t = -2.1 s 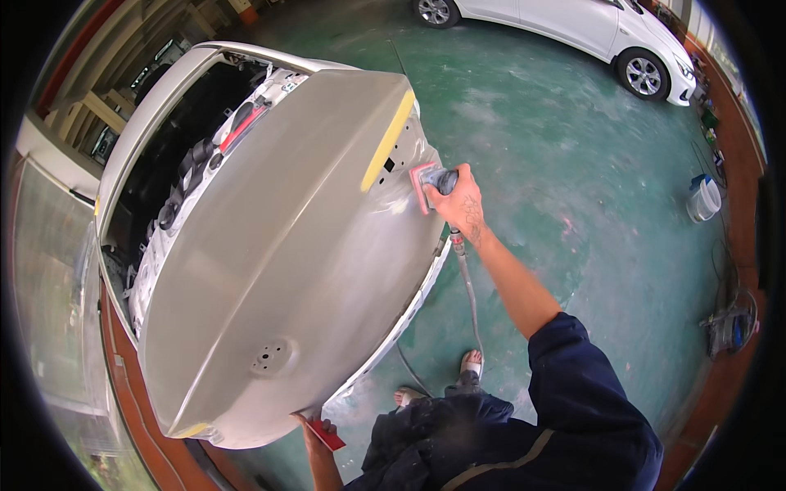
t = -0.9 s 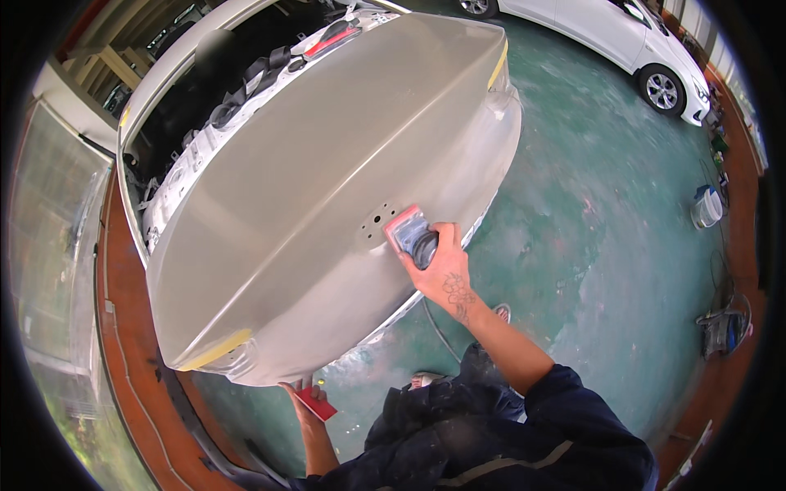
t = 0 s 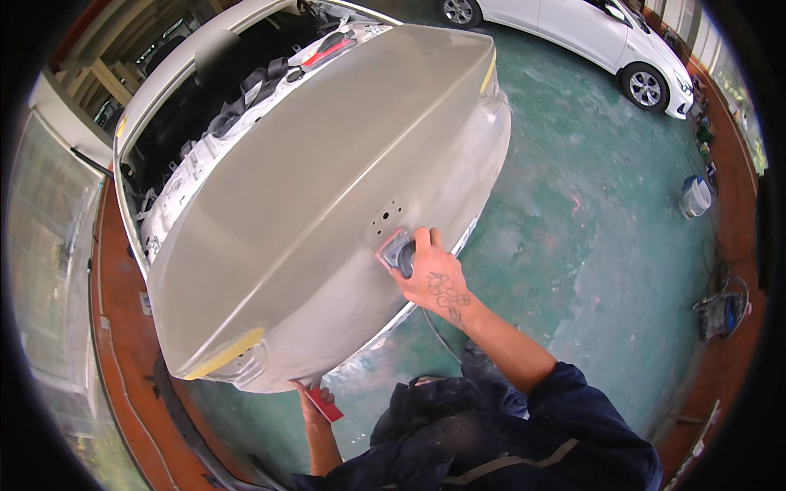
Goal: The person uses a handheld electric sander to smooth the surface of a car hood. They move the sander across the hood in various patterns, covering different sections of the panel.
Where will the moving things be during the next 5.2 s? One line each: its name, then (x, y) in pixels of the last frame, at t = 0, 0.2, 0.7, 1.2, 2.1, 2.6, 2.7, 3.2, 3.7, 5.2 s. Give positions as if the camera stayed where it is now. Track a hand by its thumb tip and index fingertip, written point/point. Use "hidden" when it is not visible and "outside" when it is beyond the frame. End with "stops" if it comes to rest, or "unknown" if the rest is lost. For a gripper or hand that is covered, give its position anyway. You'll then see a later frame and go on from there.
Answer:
handheld sander with pink pad: (399, 254) (411, 240) (372, 237) (250, 253) (306, 163) (231, 299) (234, 312) (276, 274) (257, 269) (258, 320)
grey primed car lid panel: (332, 206) (332, 203) (328, 204) (324, 201) (324, 207) (317, 204) (315, 207) (313, 218) stops
grey air hose: (440, 336) (437, 333) (427, 341) (423, 375) (458, 332) (400, 323) (407, 322) (431, 368) (362, 391) (399, 324)
left hand: (288, 381)/(311, 376) (287, 381)/(312, 377) (291, 384)/(310, 383) (294, 388)/(304, 394) (298, 386)/(307, 390) (296, 386)/(306, 391) (295, 387)/(307, 393) (302, 386)/(310, 389) stops
right hand: (398, 271)/(419, 242) (407, 260)/(428, 233) (363, 258)/(393, 224) (283, 285)/(272, 246) (317, 187)/(332, 132) (259, 312)/(243, 301) (262, 325)/(246, 318) (300, 288)/(287, 276) (288, 285)/(268, 266) (287, 324)/(271, 323)

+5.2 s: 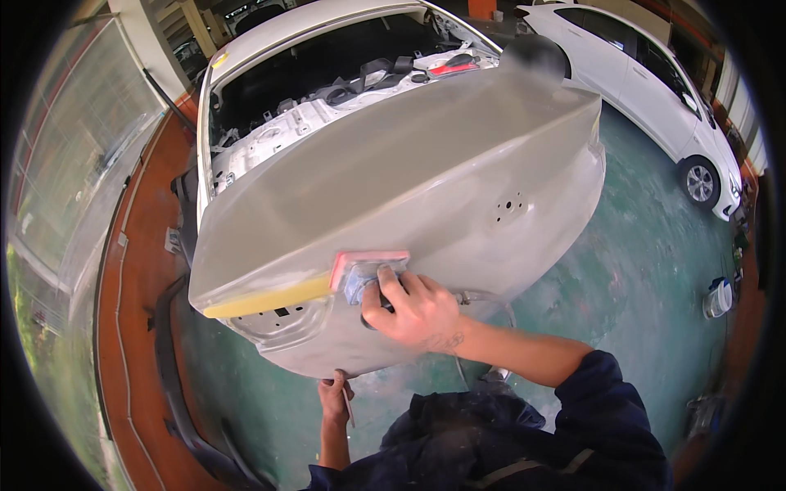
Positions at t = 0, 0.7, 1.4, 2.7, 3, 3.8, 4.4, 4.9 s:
handheld sander with pink pad: (365, 280) (406, 261) (394, 264) (451, 239) (432, 258) (470, 235) (468, 220) (411, 237)
grey primed car lid panel: (403, 209) (402, 212) (385, 218) (395, 215) (398, 212) (407, 211) (411, 209) (421, 202)
grey air hose: (508, 314) (536, 301) (494, 363) (515, 349) (530, 351) (551, 340) (555, 333) (546, 312)
right hand: (390, 294)/(384, 286) (423, 283)/(416, 278) (419, 287)/(405, 281) (476, 256)/(468, 240) (454, 274)/(445, 273) (481, 254)/(479, 252) (479, 241)/(484, 229) (423, 256)/(437, 236)

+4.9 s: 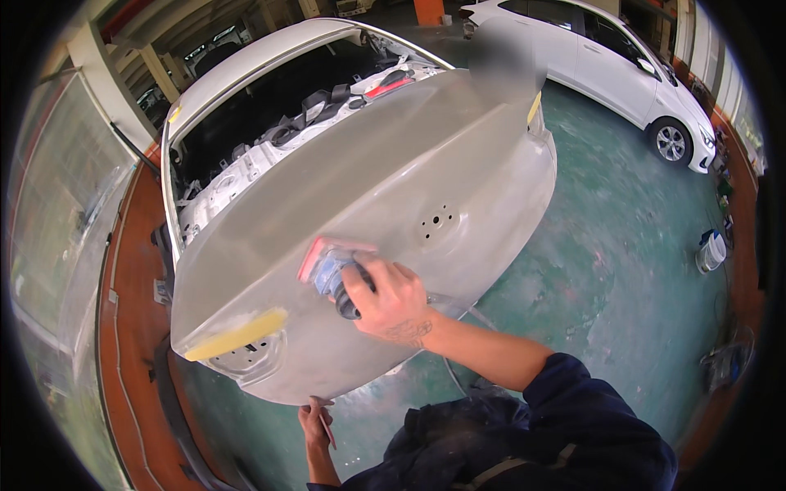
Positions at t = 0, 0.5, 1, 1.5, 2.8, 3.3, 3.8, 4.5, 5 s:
handheld sander with pink pad: (334, 270) (404, 194) (388, 190) (511, 90) (441, 122) (445, 117) (476, 103) (491, 115) (486, 130)
red sandpaper pad: (328, 428) (368, 435) (471, 373) (593, 306) hidden hidden hidden (493, 147) (481, 181)
grey primed car lid panel: (368, 227) (373, 222) (373, 222) (375, 212) (388, 218) (405, 198) stops
grey air hose: (483, 320) (451, 369) (476, 315) (626, 204) (578, 157) (571, 154) (588, 152) (573, 138) (579, 156)
left hand: (309, 396)/(325, 406) (388, 407)/(388, 401) (502, 348)/(501, 339) (611, 275)/(603, 277) (599, 202)/(593, 213) (588, 189)/(582, 203) (595, 190)/(589, 206) (493, 132)/(485, 136) (473, 153)/(469, 167)
right hand: (351, 285)/(355, 266) (391, 221)/(427, 186) (388, 222)/(416, 180) (519, 99)/(505, 77) (443, 128)/(431, 113) (451, 124)/(440, 112) (480, 110)/(473, 97) (498, 119)/(487, 103) (494, 133)/(485, 117)

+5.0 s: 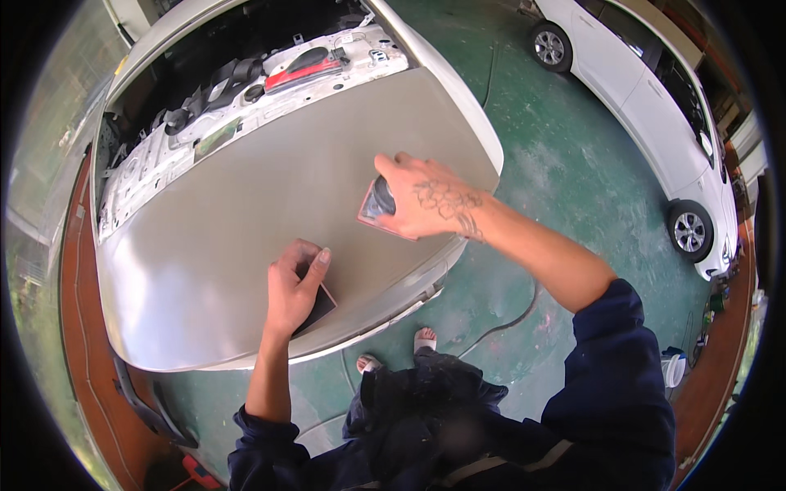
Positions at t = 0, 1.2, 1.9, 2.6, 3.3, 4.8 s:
handheld sander with pink pad: (381, 205) (475, 152) (437, 78) (440, 83) (469, 106) (446, 174)
red sandpaper pad: (316, 302) (383, 327) (382, 328) (377, 318) (370, 321) (402, 363)
grey primed car lid panel: (289, 221) (308, 222) (318, 224) (313, 225) (314, 222) (308, 226)
grey air hose: (516, 320) (573, 211) (545, 170) (550, 167) (574, 190) (558, 208)
left hand: (325, 251)/(319, 264) (377, 290)/(368, 299) (377, 305)/(366, 310) (382, 296)/(367, 299) (373, 296)/(364, 304) (383, 304)/(395, 320)
right hand: (391, 217)/(395, 176) (482, 162)/(480, 131) (435, 77)/(444, 57) (438, 81)/(446, 61) (466, 104)/(473, 85) (460, 187)/(453, 151)

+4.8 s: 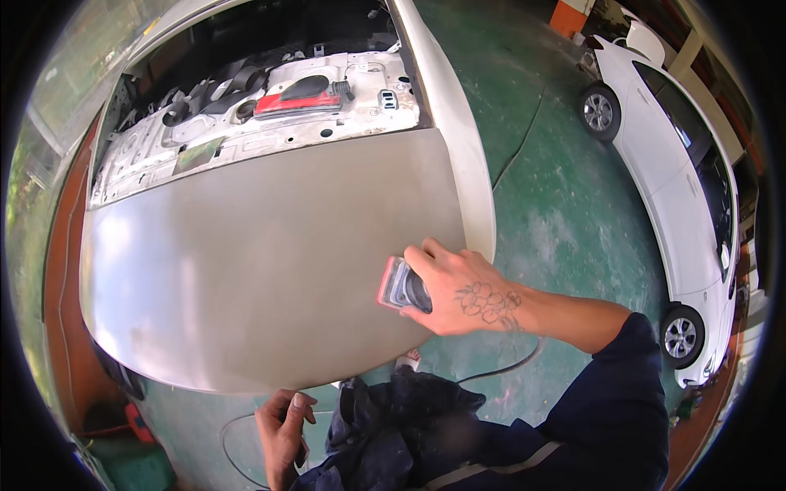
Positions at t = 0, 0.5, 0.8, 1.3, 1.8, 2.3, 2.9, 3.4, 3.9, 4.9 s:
handheld sander with pink pad: (404, 286) (378, 343) (468, 295) (403, 325) (272, 326) (310, 228) (205, 221) (201, 221) (192, 328) (191, 190)
red sandpaper pad: (300, 447) (296, 433) (280, 422) (285, 419) hidden hidden hidden hidden hidden hidden
grey primed car lid panel: (276, 260) (283, 262) (276, 259) (279, 259) (238, 274) stops
grey air hose: (513, 366) (498, 394) (489, 408) (465, 419) (493, 362) (508, 326) (416, 277) (402, 282) (455, 334) (390, 284)
left hand: (297, 394)/(310, 405) (309, 396)/(313, 404) (307, 409)/(308, 413) (316, 415)/(316, 414) (437, 426)/(443, 392) (490, 410)/(478, 413) (448, 384)/(442, 377) (444, 383)/(436, 374) (454, 395)/(441, 388) (412, 381)/(404, 366)
right hand: (414, 305)/(422, 261) (386, 370)/(402, 332) (460, 312)/(489, 289) (402, 343)/(429, 310) (291, 339)/(294, 304) (309, 239)/(319, 201) (196, 232)/(198, 194) (187, 233)/(187, 196) (196, 338)/(176, 308) (178, 203)/(176, 177)

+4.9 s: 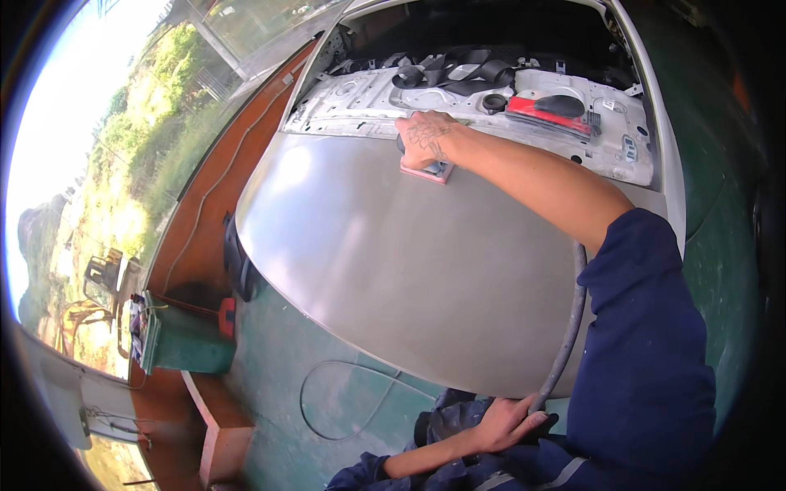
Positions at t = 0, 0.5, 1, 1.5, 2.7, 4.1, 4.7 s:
handheld sander with pink pad: (422, 160) (396, 176) (369, 189) (359, 213) (415, 202) (395, 148) (460, 165)
grey air hose: (574, 325) (565, 332) (546, 344) (560, 345) (606, 344) (570, 323) (641, 333)
left hand: (543, 420)/(542, 403) (535, 425)/(538, 398) (527, 427)/(532, 404) (527, 433)/(531, 412) (543, 432)/(534, 421) (538, 434)/(539, 420) (544, 440)/(548, 426)
right hand: (406, 166)/(407, 140) (378, 181)/(380, 155) (363, 194)/(357, 175) (349, 213)/(354, 183) (408, 209)/(414, 174) (379, 151)/(389, 123) (446, 172)/(454, 137)

